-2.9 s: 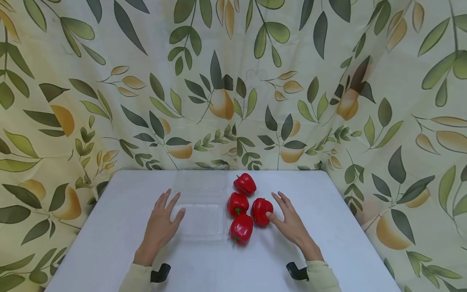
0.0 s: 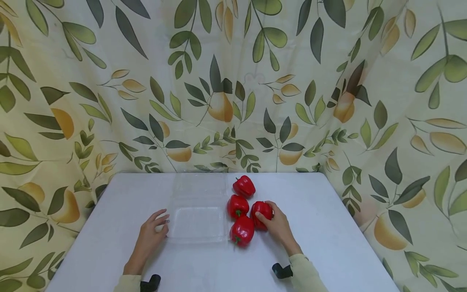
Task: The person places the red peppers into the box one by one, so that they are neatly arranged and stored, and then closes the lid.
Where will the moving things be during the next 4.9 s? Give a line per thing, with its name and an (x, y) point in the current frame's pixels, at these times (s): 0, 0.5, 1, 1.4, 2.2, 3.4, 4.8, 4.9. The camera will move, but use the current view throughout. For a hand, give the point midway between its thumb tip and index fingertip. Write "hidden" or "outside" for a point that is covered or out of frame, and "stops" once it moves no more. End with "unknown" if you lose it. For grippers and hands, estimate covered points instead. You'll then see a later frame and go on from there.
red bell pepper: (262, 215) (265, 214) (267, 209) (267, 208) (256, 207) (237, 211) (216, 214) (215, 214)
right hand: (268, 208) (273, 207) (275, 204) (275, 202) (264, 202) (244, 207) (225, 209) (223, 209)

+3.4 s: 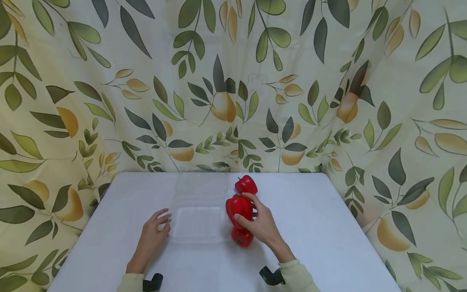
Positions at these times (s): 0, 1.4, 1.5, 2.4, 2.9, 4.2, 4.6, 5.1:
red bell pepper: (239, 211) (219, 214) (218, 214) (203, 208) (194, 204) (188, 209) stops
right hand: (246, 207) (227, 208) (226, 208) (213, 204) (202, 201) (194, 207) stops

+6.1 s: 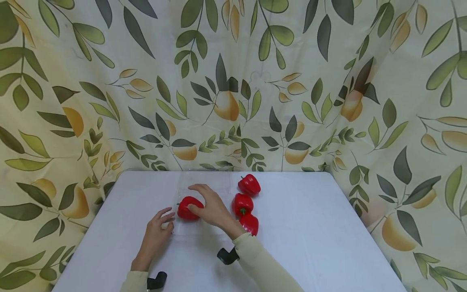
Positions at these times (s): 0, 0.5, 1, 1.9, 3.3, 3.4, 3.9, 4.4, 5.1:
right hand: (197, 198) (201, 198) (215, 198) (244, 208) (254, 223) (255, 224) (255, 227) (257, 227) (259, 228)

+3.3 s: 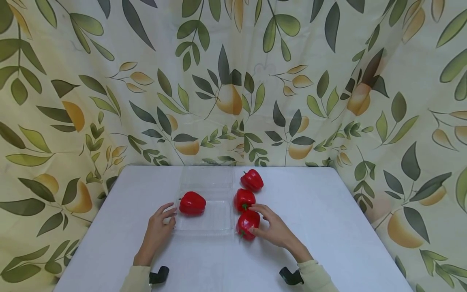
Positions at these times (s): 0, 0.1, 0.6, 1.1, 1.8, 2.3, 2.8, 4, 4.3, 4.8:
red bell pepper: (248, 225) (248, 225) (249, 226) (251, 227) (254, 228) (255, 227) (259, 223) (251, 212) (250, 211) (243, 208)
right hand: (257, 219) (258, 220) (258, 224) (260, 223) (262, 224) (262, 224) (267, 218) (261, 208) (258, 208) (251, 206)

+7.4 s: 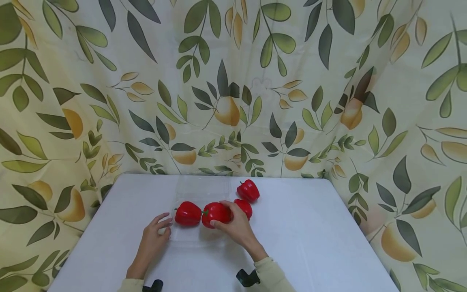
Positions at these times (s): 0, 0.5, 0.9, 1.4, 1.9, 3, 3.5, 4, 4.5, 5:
right hand: (224, 212) (223, 210) (222, 209) (223, 209) (221, 212) (219, 213) (220, 213) (221, 207) (226, 205) (234, 204)

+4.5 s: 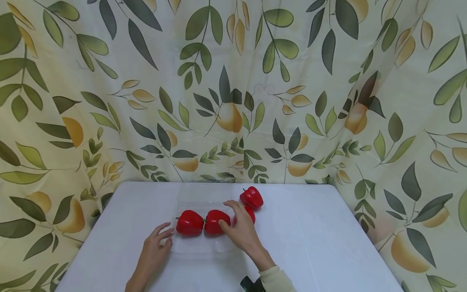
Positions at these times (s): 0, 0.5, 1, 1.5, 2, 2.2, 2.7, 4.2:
right hand: (229, 213) (238, 213) (246, 213) (256, 212) (263, 213) (263, 214) (264, 216) (254, 217)

